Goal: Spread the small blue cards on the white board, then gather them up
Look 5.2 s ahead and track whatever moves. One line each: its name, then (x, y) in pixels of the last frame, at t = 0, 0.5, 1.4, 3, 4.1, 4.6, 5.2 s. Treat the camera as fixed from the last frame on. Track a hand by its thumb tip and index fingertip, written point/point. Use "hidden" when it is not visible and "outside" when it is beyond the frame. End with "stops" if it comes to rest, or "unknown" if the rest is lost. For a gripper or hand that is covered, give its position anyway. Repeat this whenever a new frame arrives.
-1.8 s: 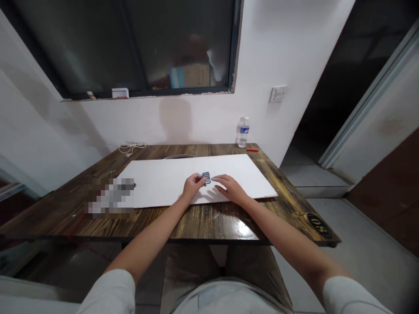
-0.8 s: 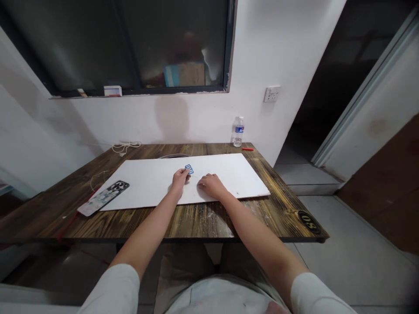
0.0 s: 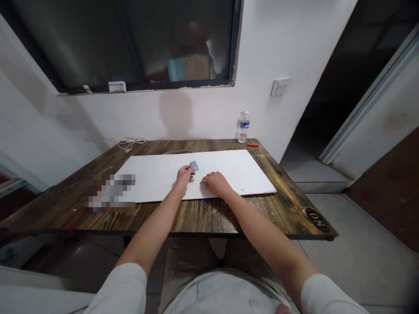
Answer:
stack of small blue cards: (194, 166) (195, 167) (207, 173) (198, 166) stops
left hand: (195, 166)/(193, 168) (198, 167)/(194, 170) (208, 174)/(204, 176) (200, 167)/(197, 168) stops
right hand: (206, 182)/(205, 183) (208, 176)/(202, 173) (206, 170)/(212, 174) unknown

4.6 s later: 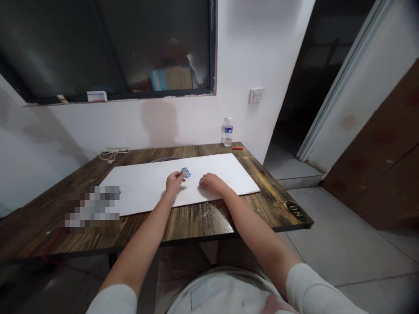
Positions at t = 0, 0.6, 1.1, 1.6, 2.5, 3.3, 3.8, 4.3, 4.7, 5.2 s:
stack of small blue cards: (186, 173) (187, 173) (195, 176) (195, 179) (187, 174) (187, 175) (187, 176) (188, 175) stops
left hand: (187, 173)/(184, 175) (189, 173)/(186, 175) (196, 178)/(191, 181) (198, 179)/(194, 182) (189, 173)/(186, 176) (189, 174)/(186, 177) (190, 175)/(186, 178) (191, 174)/(187, 177) stops
right hand: (202, 186)/(200, 186) (205, 178)/(200, 177) (198, 173)/(200, 173) (196, 176)/(202, 179) (208, 182)/(208, 183) (208, 182)/(207, 183) (207, 184)/(207, 184) (208, 204)/(213, 196) (219, 200)/(219, 202) (200, 176)/(202, 179)

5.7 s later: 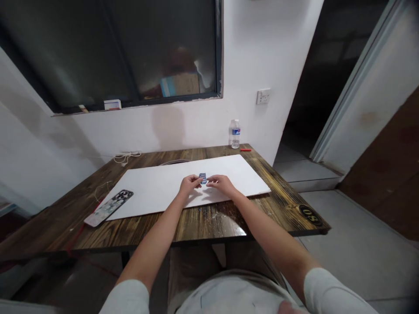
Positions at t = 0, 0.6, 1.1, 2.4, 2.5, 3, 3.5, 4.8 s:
stack of small blue cards: (203, 178) (198, 176) (201, 178) (193, 176) (194, 176) (195, 175) (195, 175) (200, 177)
left hand: (204, 179)/(201, 181) (200, 176)/(197, 178) (203, 178)/(199, 180) (195, 175)/(192, 178) (195, 175)/(192, 178) (197, 174)/(193, 177) (197, 175)/(193, 177) (202, 178)/(198, 180)
right hand: (205, 186)/(206, 183) (213, 201)/(216, 203) (204, 176)/(205, 178) (208, 183)/(208, 184) (207, 185)/(209, 185) (210, 208)/(208, 197) (211, 201)/(214, 203) (200, 173)/(205, 178)

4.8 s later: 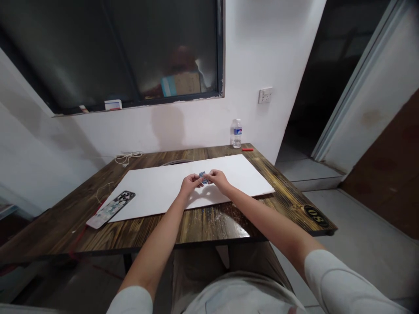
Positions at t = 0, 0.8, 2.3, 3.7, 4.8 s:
stack of small blue cards: (203, 177) (188, 173) (199, 177) (192, 176) (193, 176)
left hand: (205, 178)/(201, 180) (189, 172)/(186, 176) (201, 177)/(197, 179) (194, 174)/(190, 177) (194, 175)/(190, 177)
right hand: (203, 173)/(208, 178) (203, 180)/(204, 180) (200, 174)/(200, 176) (207, 182)/(203, 180) (206, 183)/(205, 183)

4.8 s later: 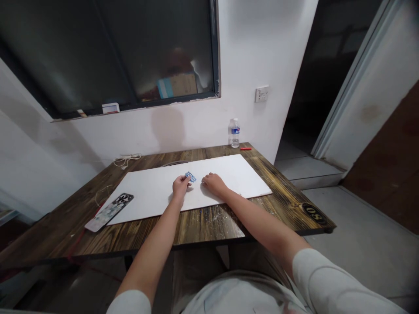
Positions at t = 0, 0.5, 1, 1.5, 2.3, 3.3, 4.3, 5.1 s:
stack of small blue cards: (191, 177) (191, 177) (194, 178) (199, 180) (187, 177) (191, 176) (203, 180) (203, 181)
left hand: (192, 176)/(188, 178) (192, 176)/(189, 178) (196, 178)/(192, 180) (200, 180)/(196, 181) (188, 175)/(185, 178) (191, 176)/(189, 178) (203, 181)/(200, 182) (204, 182)/(200, 183)
right hand: (204, 183)/(204, 184) (206, 182)/(201, 178) (200, 179)/(198, 177) (201, 176)/(202, 178) (197, 188)/(197, 178) (207, 209)/(203, 198) (202, 180)/(204, 177) (203, 178)/(203, 176)

